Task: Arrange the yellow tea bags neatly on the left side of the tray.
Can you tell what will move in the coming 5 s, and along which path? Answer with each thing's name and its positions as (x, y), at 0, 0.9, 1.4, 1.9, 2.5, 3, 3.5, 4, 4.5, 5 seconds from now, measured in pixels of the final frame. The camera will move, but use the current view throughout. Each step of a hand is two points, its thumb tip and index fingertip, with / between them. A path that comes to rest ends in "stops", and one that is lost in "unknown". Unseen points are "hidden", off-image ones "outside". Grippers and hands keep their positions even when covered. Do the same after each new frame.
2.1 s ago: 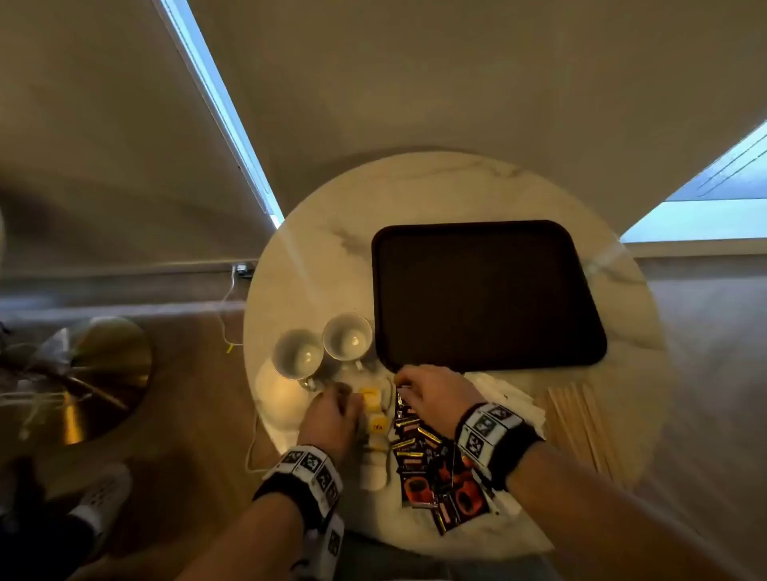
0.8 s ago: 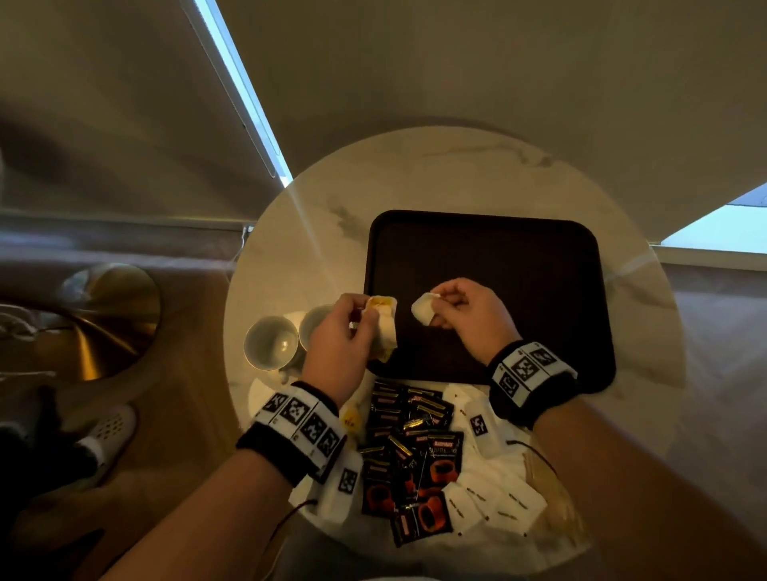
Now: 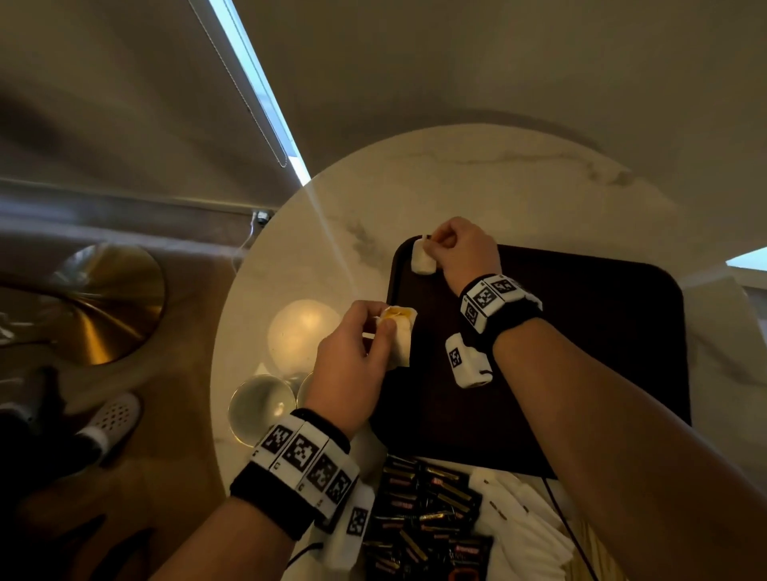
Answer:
tea bag with yellow tag: (400, 343) (458, 335) (493, 353) (459, 333) (479, 360) (473, 343) (434, 297) (424, 276) stops
tea bag with yellow tag: (399, 316) (391, 333) (439, 331) (408, 315) (437, 344) (428, 330) (380, 328) (385, 324) (428, 332) (419, 287)
left hand: (388, 317)/(391, 311) (392, 317)/(382, 331) (486, 343)/(479, 324) (443, 318)/(440, 310) (478, 347)/(482, 345) (461, 331)/(467, 327) (386, 323)/(388, 317) (387, 320)/(390, 315) (414, 327)/(423, 330) (376, 452)/(384, 474)
right hand: (426, 240)/(435, 241) (468, 336)/(467, 332) (508, 343)/(502, 333) (476, 421)/(476, 407) (492, 371)/(499, 345) (490, 345)/(502, 330) (441, 293)/(444, 290) (441, 265)/(450, 276) (443, 343)/(437, 342) (425, 290)/(426, 298)

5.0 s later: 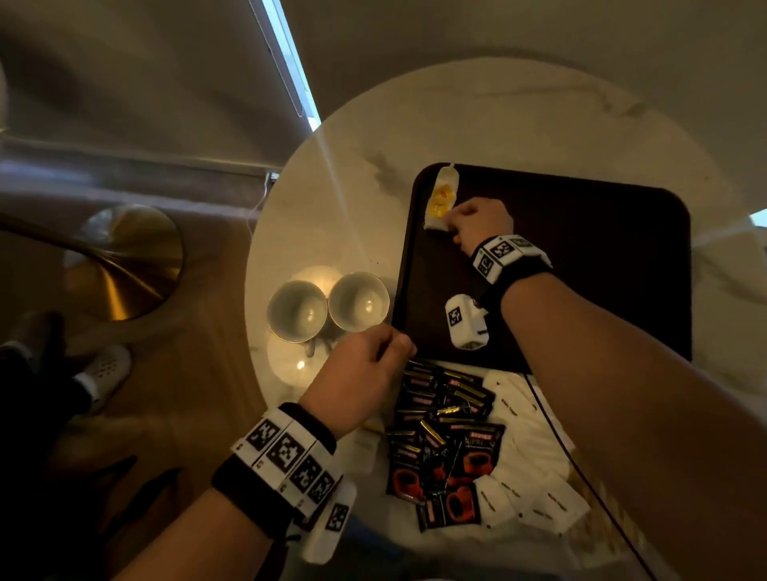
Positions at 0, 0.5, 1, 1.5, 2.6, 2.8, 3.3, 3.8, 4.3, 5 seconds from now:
tea bag with yellow tag: hidden (376, 403) (374, 397) (380, 368) (432, 235) stops
white tea bag: hidden hidden hidden hidden (391, 312) (389, 303) (422, 311) (432, 264) (427, 267) (428, 271)
tea bag with yellow tag: hidden (365, 418) (365, 418) (365, 418) (365, 418) (365, 418) (364, 417) (362, 415) (361, 414) (368, 395)
left hand: (405, 334)/(412, 354) (361, 388)/(360, 386) (366, 389)/(364, 382) (374, 362)/(376, 353) (379, 292)/(390, 287) (381, 285)/(392, 278) (419, 285)/(423, 280) (396, 364)/(401, 366) (376, 435)/(361, 383) (380, 398)/(371, 389)
right hand: (445, 212)/(446, 218) (403, 338)/(405, 336) (377, 379)/(377, 374) (388, 357)/(389, 340) (443, 232)/(444, 231) (441, 233)/(442, 234) (435, 299)/(431, 293) (440, 252)/(441, 249) (447, 259)/(453, 257) (408, 413)/(409, 407)

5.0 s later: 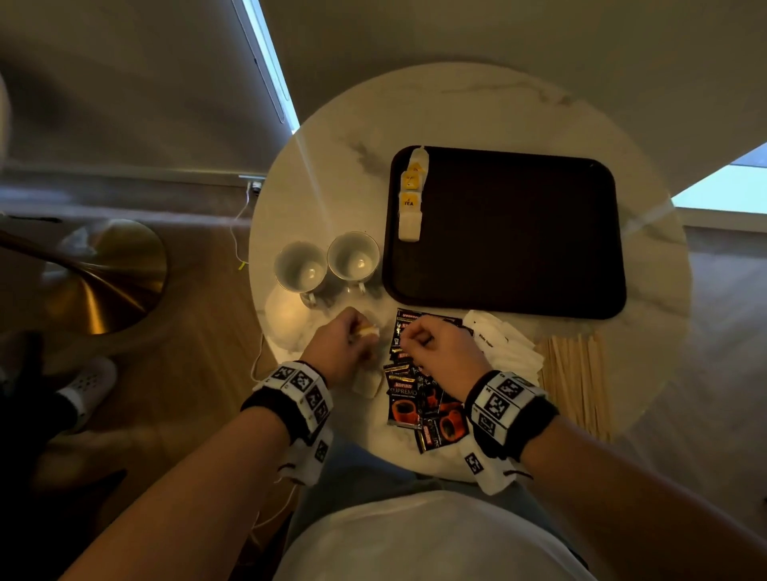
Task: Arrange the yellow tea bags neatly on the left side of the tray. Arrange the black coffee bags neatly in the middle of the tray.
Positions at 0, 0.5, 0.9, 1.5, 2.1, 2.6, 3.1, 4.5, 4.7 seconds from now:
tea bag with yellow tag: (367, 334) (386, 304) (403, 296) (417, 280) (405, 247) stops
tea bag with yellow tag: (367, 382) (367, 382) (367, 382) (367, 382) (367, 382) (368, 367) (401, 301) (403, 266) (403, 266)
left hand: (377, 336)/(368, 330) (398, 323)/(392, 299) (393, 294)/(398, 300) (414, 275)/(414, 274) (376, 352)/(370, 343) (375, 363)/(368, 358) (392, 281)/(401, 299) (408, 326)/(392, 321) (420, 348)/(393, 320)
right hand: (402, 339)/(403, 337) (397, 309)/(394, 304) (409, 296)/(412, 276) (424, 278)/(424, 269) (409, 242)/(413, 239) (413, 260)/(417, 258) (413, 303)/(408, 298) (426, 278)/(435, 272) (444, 343)/(455, 315)

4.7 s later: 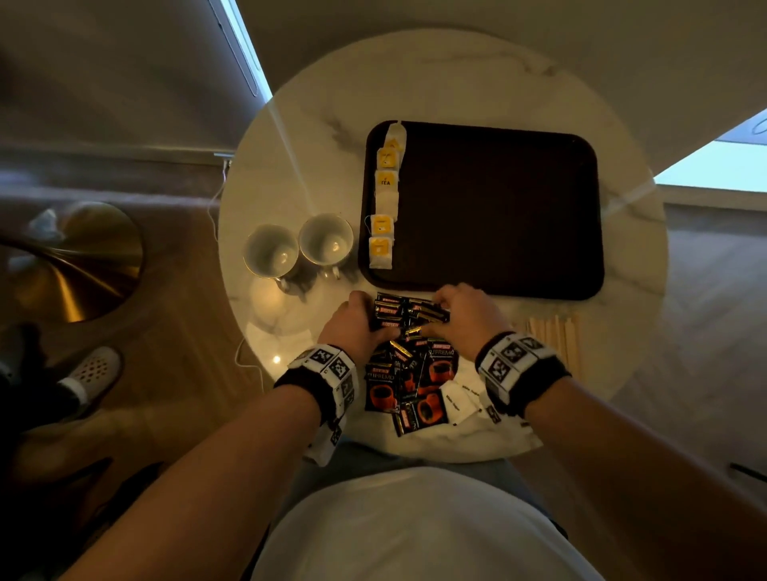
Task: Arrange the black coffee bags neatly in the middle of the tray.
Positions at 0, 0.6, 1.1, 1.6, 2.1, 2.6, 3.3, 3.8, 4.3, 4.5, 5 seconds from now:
black coffee bag: hidden (434, 339) (451, 295) (443, 277) (445, 246) (474, 219) (430, 133) (425, 124) (428, 95) stops
black coffee bag: hidden hidden hidden hidden hidden (423, 229) (414, 185) (409, 182) (439, 168) (457, 141) (451, 139)
bunch of black coffee bags: hidden (386, 335) (389, 311) (331, 403) stops
left hand: (398, 332)/(371, 304) (389, 315)/(384, 300) (392, 277)/(389, 259) (421, 242)/(425, 243) (423, 234)/(417, 223) (417, 217)/(403, 206) (400, 179)/(391, 170) (397, 175)/(385, 166) (420, 155)/(414, 157) (403, 163)/(397, 163) (394, 171)/(391, 174)
right hand: (421, 327)/(433, 299) (433, 305)/(432, 304) (457, 262)/(452, 259) (448, 244)/(440, 239) (438, 243)/(455, 226) (476, 213)/(483, 198) (433, 133)/(441, 128) (436, 125)/(450, 122) (443, 175)/(445, 167) (462, 150)/(462, 144) (452, 140)/(458, 137)

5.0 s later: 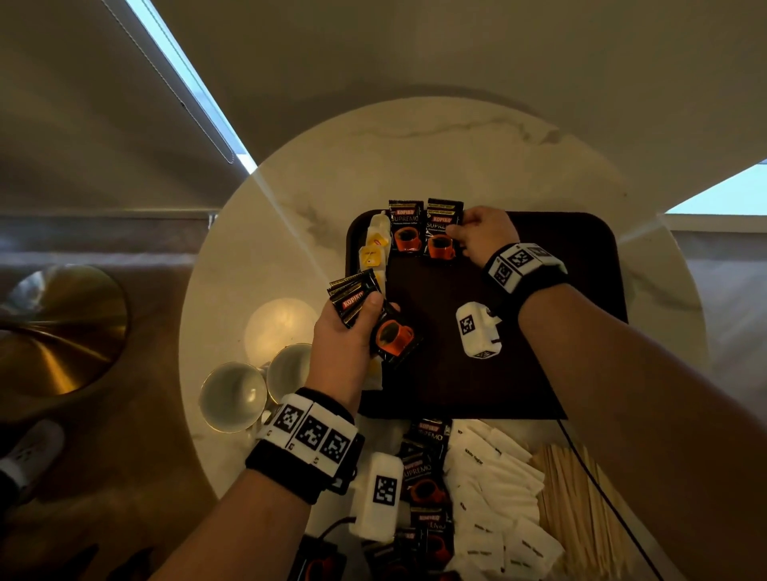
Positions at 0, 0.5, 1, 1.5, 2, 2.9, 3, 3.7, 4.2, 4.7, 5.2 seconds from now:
black coffee bag: hidden hidden (393, 319) (423, 300) (409, 258) (404, 246) stops
black coffee bag: hidden hidden hidden (379, 295) (365, 308) (415, 278) (438, 267) (444, 261) (444, 246) stops
black coffee bag: hidden hidden hidden hidden hidden (375, 298) (372, 299) (379, 301) (427, 276) (407, 273) (406, 276)
black coffee bag: hidden hidden hidden hidden hidden hidden hidden hidden (373, 306) (380, 310) (452, 288)
left hand: (375, 296)/(373, 291) (376, 298)/(373, 292) (402, 293)/(392, 281) (388, 279)/(391, 280) (363, 293)/(369, 289) (372, 280)/(383, 278) (366, 285)/(378, 282) (380, 292)/(386, 289) (370, 295)/(376, 293) (374, 306)/(376, 296) (412, 312)/(417, 319)
right hand: (444, 227)/(452, 222) (444, 229)/(458, 219) (457, 238)/(471, 233) (435, 292)/(433, 284) (428, 246)/(430, 242) (439, 278)/(437, 272) (460, 269)/(457, 264) (454, 253)/(458, 260) (445, 270)/(442, 272) (422, 263)/(426, 269) (462, 286)/(460, 283)

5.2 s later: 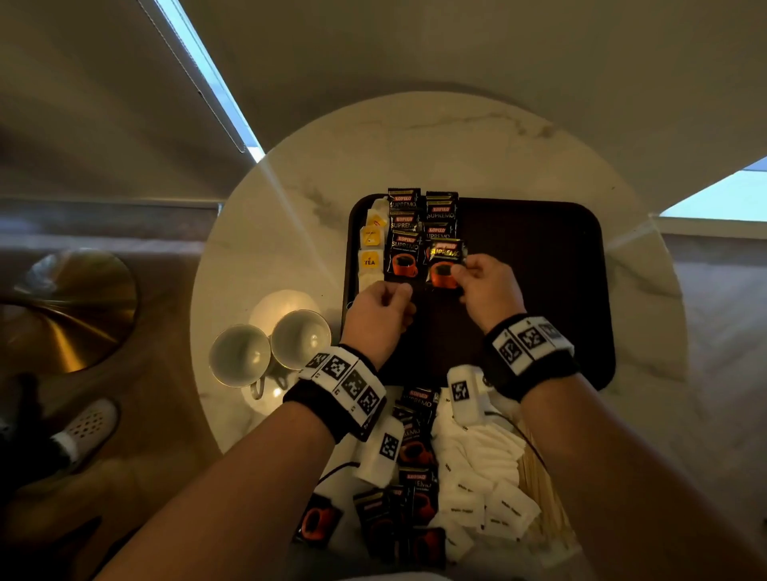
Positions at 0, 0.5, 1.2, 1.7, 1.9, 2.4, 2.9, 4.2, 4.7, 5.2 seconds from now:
black coffee bag: (445, 265) (439, 253) (442, 245) stops
black coffee bag: hidden hidden (402, 427) (410, 411) (411, 408) (446, 383) (448, 350) (401, 276) stops
black coffee bag: hidden hidden hidden (388, 415) (384, 403) (416, 382) (421, 349) (375, 329) (427, 291) (436, 284)
bunch of black coffee bags: (318, 521) (315, 519) (311, 516) (340, 467) (354, 459) (375, 418) (398, 378) (345, 320) (368, 315) (370, 327)
left hand: (407, 283)/(411, 291) (403, 357)/(403, 366) (304, 496)/(315, 455) (326, 438)/(326, 433) (343, 414)/(348, 409) (378, 381)/(371, 354) (399, 328)/(421, 335) (369, 323)/(372, 315) (374, 303)/(378, 298) (373, 327)/(379, 314)
right hand: (454, 264)/(453, 262) (446, 274)/(461, 271) (399, 448)/(419, 392) (411, 414)/(407, 380) (409, 411)/(403, 371) (438, 379)/(422, 365) (441, 343)/(432, 329) (421, 262)/(425, 264) (446, 295)/(444, 290) (454, 277)/(453, 281)

